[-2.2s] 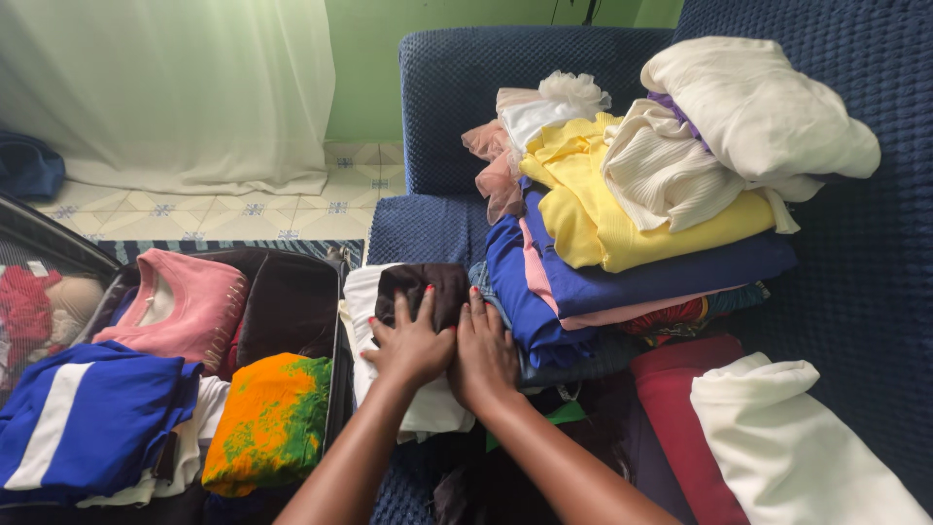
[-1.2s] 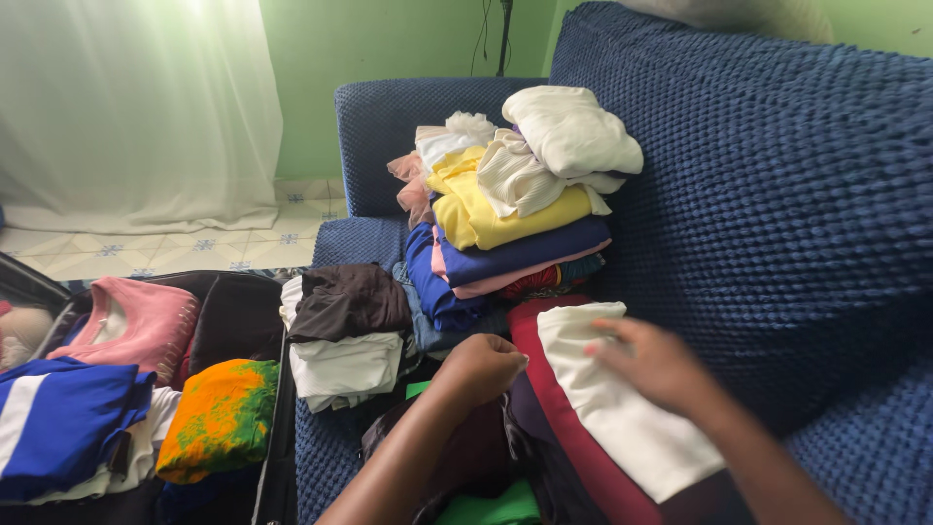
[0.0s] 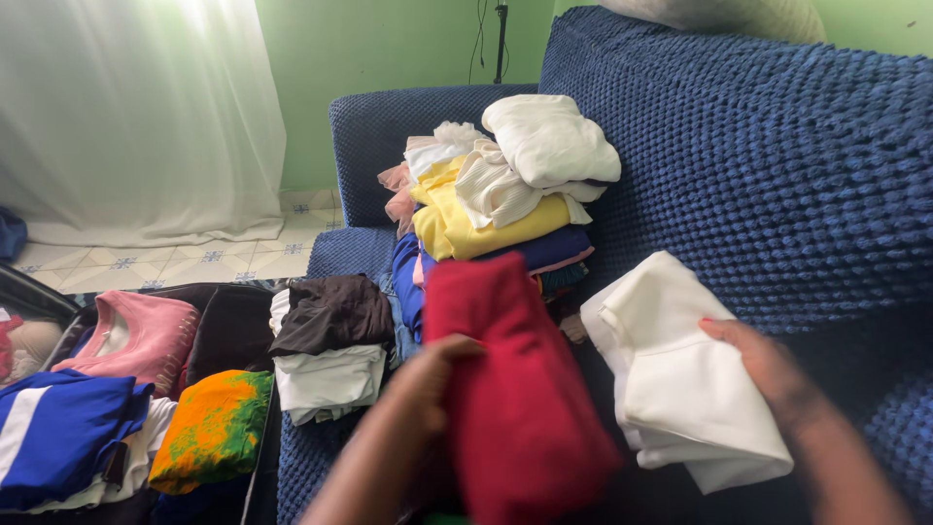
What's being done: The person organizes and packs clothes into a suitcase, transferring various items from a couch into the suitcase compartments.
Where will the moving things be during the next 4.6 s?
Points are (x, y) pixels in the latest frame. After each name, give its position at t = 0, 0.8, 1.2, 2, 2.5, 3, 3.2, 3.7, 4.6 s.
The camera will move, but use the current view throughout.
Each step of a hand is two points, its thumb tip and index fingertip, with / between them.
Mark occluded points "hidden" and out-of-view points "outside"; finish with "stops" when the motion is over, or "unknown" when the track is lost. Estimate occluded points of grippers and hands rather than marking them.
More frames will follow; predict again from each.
folded maroon garment: (513, 386) (237, 353) (154, 374) (232, 372) (193, 365) (174, 371) (162, 376) (167, 361) (57, 491)
cream white skirt: (682, 372) (556, 376) (593, 401) stops
left hand: (480, 351)/(482, 352) (194, 332)/(200, 315) (99, 362)/(120, 342) (145, 342)/(176, 333) (134, 342)/(140, 322) (97, 340)/(103, 322) (83, 339)/(86, 319) (56, 343)/(57, 326) outside
right hand: (707, 325)/(676, 343) (520, 408)/(533, 344) (254, 367)/(286, 305) (200, 324)/(215, 331) (136, 314)/(164, 255) (86, 261)/(103, 260) (34, 312)/(52, 279) (99, 239)/(109, 273) (14, 460)/(9, 453)

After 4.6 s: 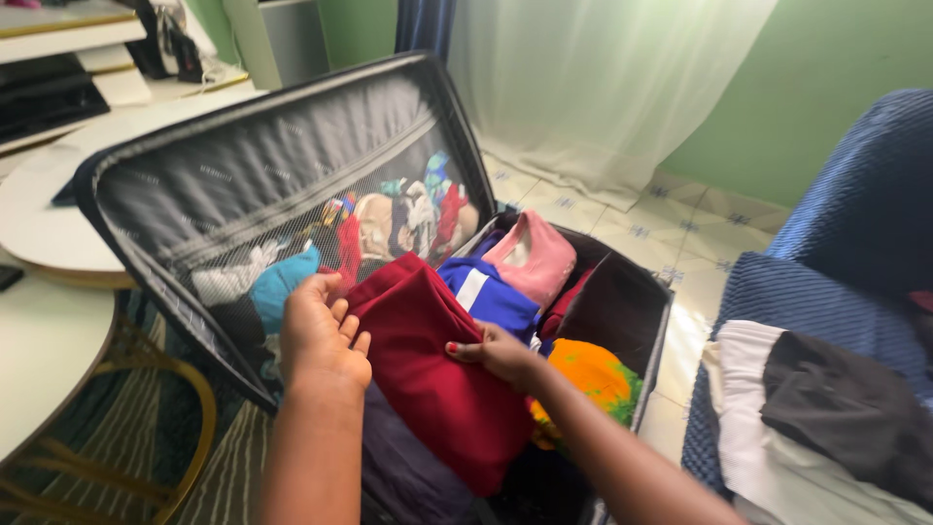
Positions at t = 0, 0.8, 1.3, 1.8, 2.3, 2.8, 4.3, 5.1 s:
folded maroon garment: (430, 367) (414, 414) (452, 404) (411, 383) stops
cream white skirt: outside outside outside outside outside outside (687, 402) (468, 355)
left hand: (331, 278)/(332, 281) (309, 284)/(310, 284) (333, 279)/(336, 283) (487, 288)/(492, 282) (785, 459)/(782, 451) outside (633, 346)/(653, 335) (434, 317)/(458, 307)
right hand: (449, 347)/(440, 332) (409, 387)/(397, 370) (364, 392)/(373, 345) (423, 356)/(447, 317) (847, 442)/(878, 394) outside (706, 341)/(660, 319) (510, 336)/(486, 312)

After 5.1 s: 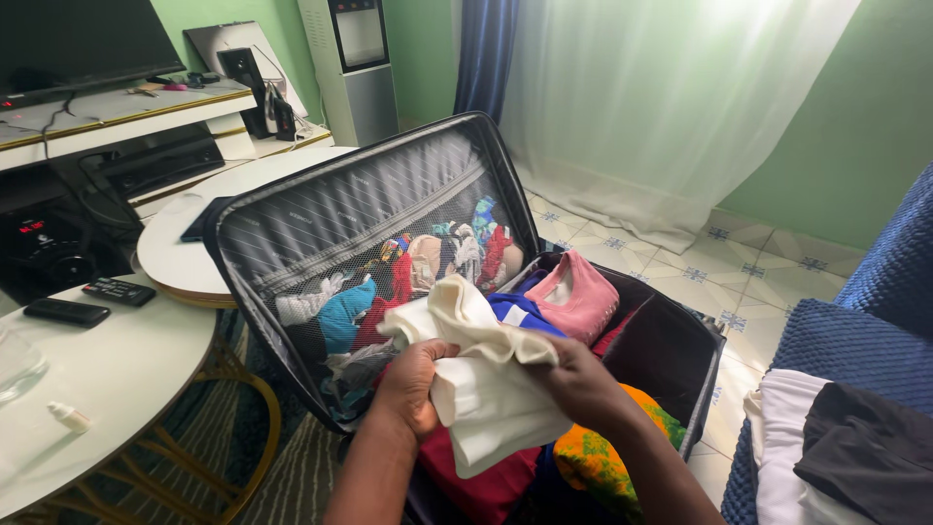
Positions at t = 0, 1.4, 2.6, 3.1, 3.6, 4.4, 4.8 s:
cream white skirt: (481, 376) (489, 377) (478, 383) (478, 390) (484, 395) (488, 428) (492, 427)
left hand: (454, 342)/(476, 334) (372, 300)/(405, 306) (355, 330)/(369, 299) (364, 322)/(368, 301) (408, 299)/(415, 310) (490, 354)/(486, 315) (493, 350)/(498, 309)
right hand: (521, 361)/(500, 339) (628, 283)/(601, 278) (639, 291)/(629, 287) (622, 327)/(615, 305) (571, 319)/(578, 300) (489, 343)/(478, 329) (492, 343)/(489, 333)

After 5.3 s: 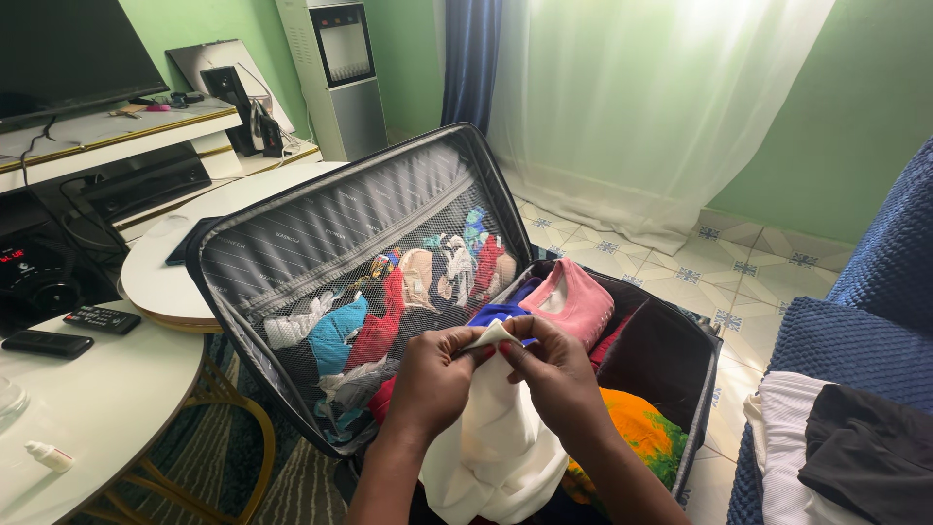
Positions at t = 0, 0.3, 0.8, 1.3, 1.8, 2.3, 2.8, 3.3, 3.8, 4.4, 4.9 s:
cream white skirt: (493, 437) (493, 431) (488, 425) (502, 426) (529, 443) (502, 444) (505, 457) (498, 462) (491, 460) (487, 465) (437, 443)
left hand: (479, 349)/(495, 332) (473, 335)/(490, 325) (448, 325)/(465, 312) (378, 331)/(385, 320) (517, 363)/(520, 352) (483, 331)/(496, 341) (496, 337)/(504, 357) (484, 327)/(482, 341) (470, 331)/(471, 350) (466, 337)/(465, 367) (351, 310)/(372, 317)
right hand: (502, 344)/(498, 334) (494, 352)/(502, 316) (492, 393)/(498, 367) (550, 371)/(541, 362) (547, 329)/(531, 339) (499, 363)/(510, 331) (513, 345)/(515, 336) (507, 349)/(508, 344) (508, 343)/(505, 340) (481, 366)/(477, 359) (463, 412)/(460, 411)

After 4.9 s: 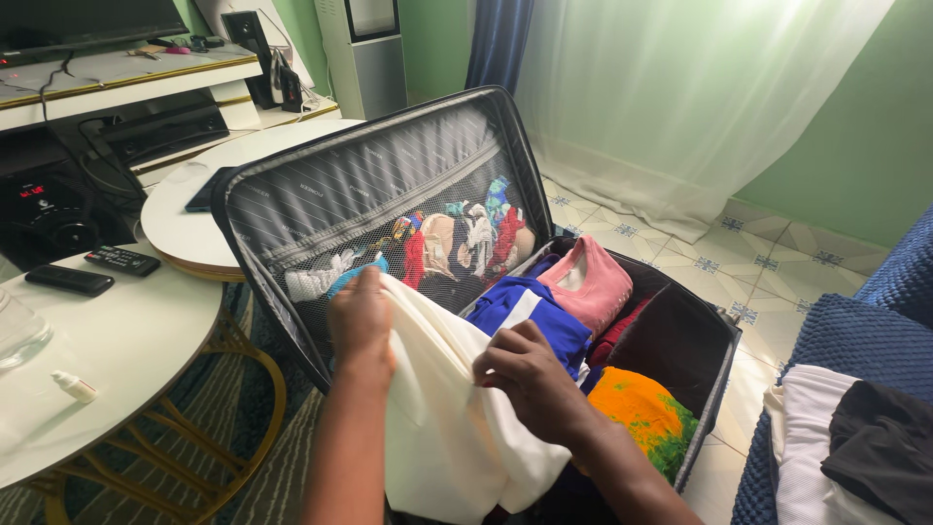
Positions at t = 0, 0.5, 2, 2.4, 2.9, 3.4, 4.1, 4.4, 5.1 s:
cream white skirt: (452, 408) (464, 400) (527, 378) (508, 374) (504, 377) (507, 377) (505, 389) (513, 395) (530, 384)
left hand: (370, 269)/(391, 279) (401, 256)/(419, 282) (468, 290)/(491, 294) (448, 267)/(469, 271) (447, 260)/(462, 292) (428, 250)/(453, 284) (468, 259)/(494, 293) (526, 323)/(523, 310) (486, 310)/(517, 310)
right hand: (480, 380)/(478, 378) (527, 351)/(528, 348) (643, 273)/(590, 247) (612, 282)/(591, 276) (598, 293)/(586, 288) (608, 289)/(589, 283) (525, 377)/(557, 265) (558, 319)/(538, 312) (592, 304)/(613, 273)

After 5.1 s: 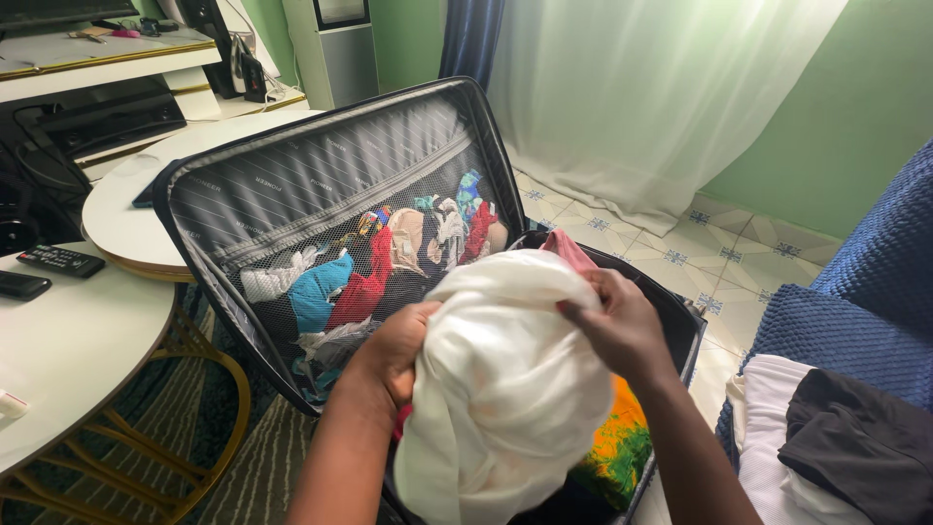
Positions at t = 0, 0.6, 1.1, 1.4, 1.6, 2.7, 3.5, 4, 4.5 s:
cream white skirt: (503, 386) (478, 386) (519, 379) (544, 388) (538, 385) (523, 389) (525, 382) (466, 371) (485, 364)
left hand: (457, 312)/(489, 310) (407, 292)/(433, 286) (451, 283)/(470, 282) (516, 338)/(528, 329) (478, 306)/(502, 311) (446, 302)/(469, 307) (487, 346)/(497, 353) (405, 257)/(445, 262) (391, 254)/(448, 252)
right hand: (565, 303)/(586, 271) (567, 293)/(535, 297) (587, 297)/(562, 281) (595, 296)/(571, 285) (605, 299)/(585, 288) (620, 295)/(591, 285) (643, 275)/(609, 263) (502, 406)/(483, 397) (534, 301)/(485, 294)

